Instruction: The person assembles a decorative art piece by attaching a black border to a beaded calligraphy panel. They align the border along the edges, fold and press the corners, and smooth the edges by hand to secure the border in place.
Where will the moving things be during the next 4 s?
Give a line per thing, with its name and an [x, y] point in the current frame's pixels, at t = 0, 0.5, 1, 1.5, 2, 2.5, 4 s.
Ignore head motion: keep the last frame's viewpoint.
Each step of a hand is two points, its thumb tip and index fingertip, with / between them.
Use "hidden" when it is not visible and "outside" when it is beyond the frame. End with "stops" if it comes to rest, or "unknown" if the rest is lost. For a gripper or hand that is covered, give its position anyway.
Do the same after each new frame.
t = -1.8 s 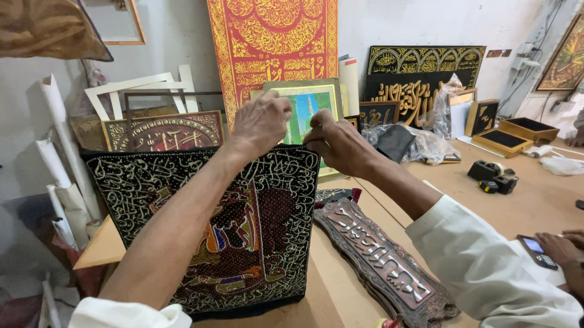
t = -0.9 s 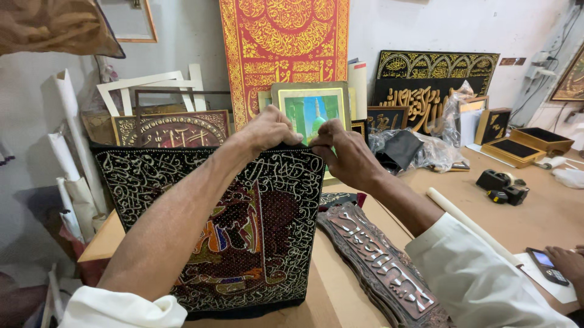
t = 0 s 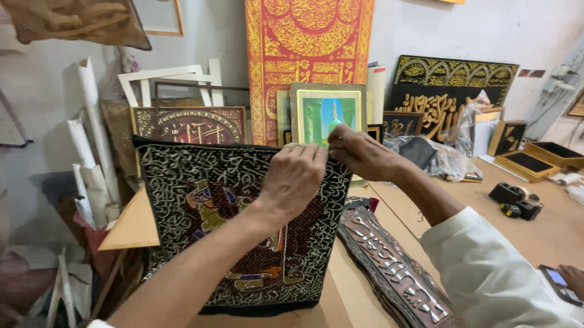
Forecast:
black beaded calligraphy panel: [242, 228] [242, 235] [248, 233] [249, 232] [246, 234] [249, 230] [255, 232]
left hand: [320, 157]/[322, 149] [307, 131]/[300, 145] [310, 149]/[302, 151] [309, 146]/[305, 147] [301, 129]/[302, 122] [270, 130]/[250, 142] [220, 127]/[221, 131]
right hand: [332, 152]/[333, 142] [317, 144]/[320, 131] [315, 148]/[314, 136] [317, 141]/[320, 126] [314, 153]/[316, 147] [305, 147]/[308, 137] [246, 149]/[250, 135]

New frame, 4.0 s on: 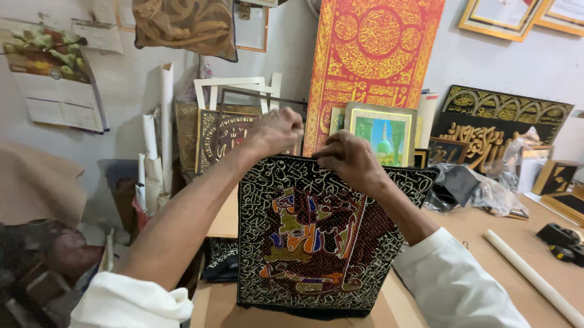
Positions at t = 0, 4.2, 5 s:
black beaded calligraphy panel: [319, 237] [405, 219] [350, 234]
left hand: [296, 137]/[295, 140] [406, 200]/[400, 162] [364, 165]/[362, 146]
right hand: [323, 159]/[327, 147] [408, 185]/[433, 144] [395, 170]/[386, 140]

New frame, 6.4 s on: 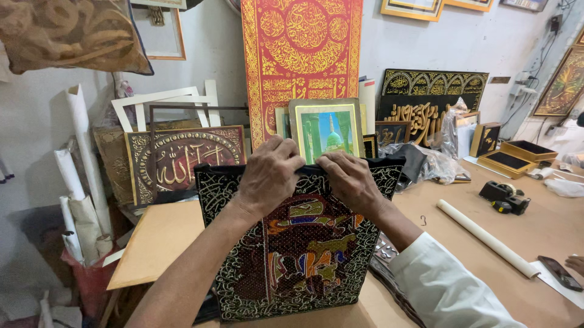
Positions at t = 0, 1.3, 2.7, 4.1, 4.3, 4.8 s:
left hand: [299, 164]/[298, 163] [302, 158]/[288, 164] [269, 159]/[254, 158] [280, 150]/[271, 154] [275, 151]/[265, 151] [269, 160]/[264, 163]
right hand: [327, 167]/[320, 159] [314, 157]/[315, 152] [291, 145]/[287, 161] [284, 151]/[284, 156] [280, 154]/[286, 164] [283, 164]/[283, 142]

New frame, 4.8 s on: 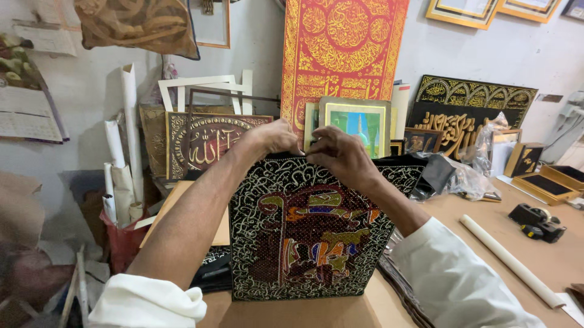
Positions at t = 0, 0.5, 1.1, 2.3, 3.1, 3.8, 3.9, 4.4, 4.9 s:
left hand: [299, 151]/[293, 153] [291, 136]/[259, 154] [281, 151]/[278, 147] [283, 143]/[274, 152] [265, 106]/[258, 100] [240, 143]/[242, 151] [231, 135]/[239, 148] [241, 128]/[235, 120] [267, 157]/[262, 151]
right hand: [313, 155]/[316, 134] [306, 141]/[307, 137] [294, 157]/[289, 153] [296, 150]/[302, 155] [295, 147]/[300, 148] [256, 159]/[253, 146] [256, 161]/[253, 152] [268, 159]/[267, 154] [272, 157]/[264, 148]

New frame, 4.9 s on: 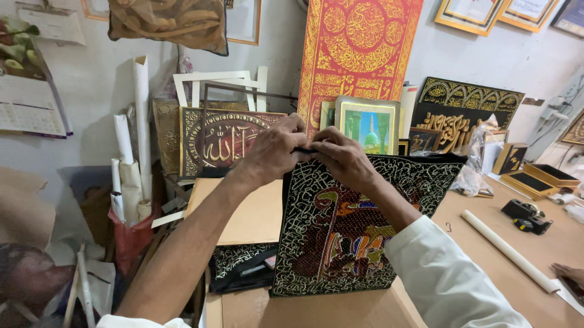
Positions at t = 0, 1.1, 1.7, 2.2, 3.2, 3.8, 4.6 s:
left hand: [310, 155]/[304, 149] [303, 143]/[290, 145] [304, 141]/[291, 145] [307, 140]/[294, 146] [305, 139]/[294, 146] [298, 145]/[284, 156] [305, 158]/[312, 140]
right hand: [316, 155]/[309, 146] [311, 144]/[320, 151] [307, 149]/[310, 152] [311, 140]/[313, 142] [311, 143]/[310, 144] [305, 148]/[310, 136] [313, 148]/[313, 141]

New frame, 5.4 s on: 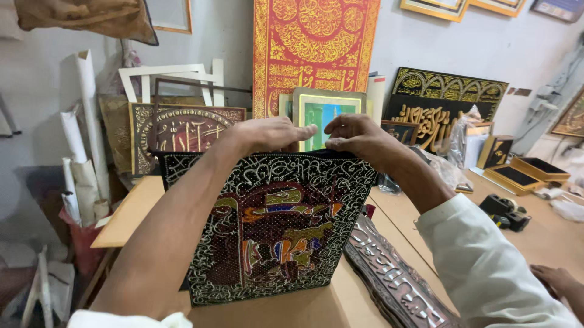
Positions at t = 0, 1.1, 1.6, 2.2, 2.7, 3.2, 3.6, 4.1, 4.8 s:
left hand: [310, 133]/[290, 145] [306, 134]/[294, 143] [312, 145]/[301, 154] [311, 146]/[297, 153] [301, 150]/[301, 147] [307, 146]/[304, 144] [310, 159]/[308, 154] [309, 138]/[302, 141] [306, 127]/[309, 112]
right hand: [328, 141]/[324, 133] [319, 142]/[317, 146] [320, 140]/[319, 147] [318, 146]/[314, 149] [316, 154]/[312, 148] [317, 151]/[316, 146] [324, 162]/[324, 153] [322, 144]/[320, 140] [312, 150]/[316, 153]

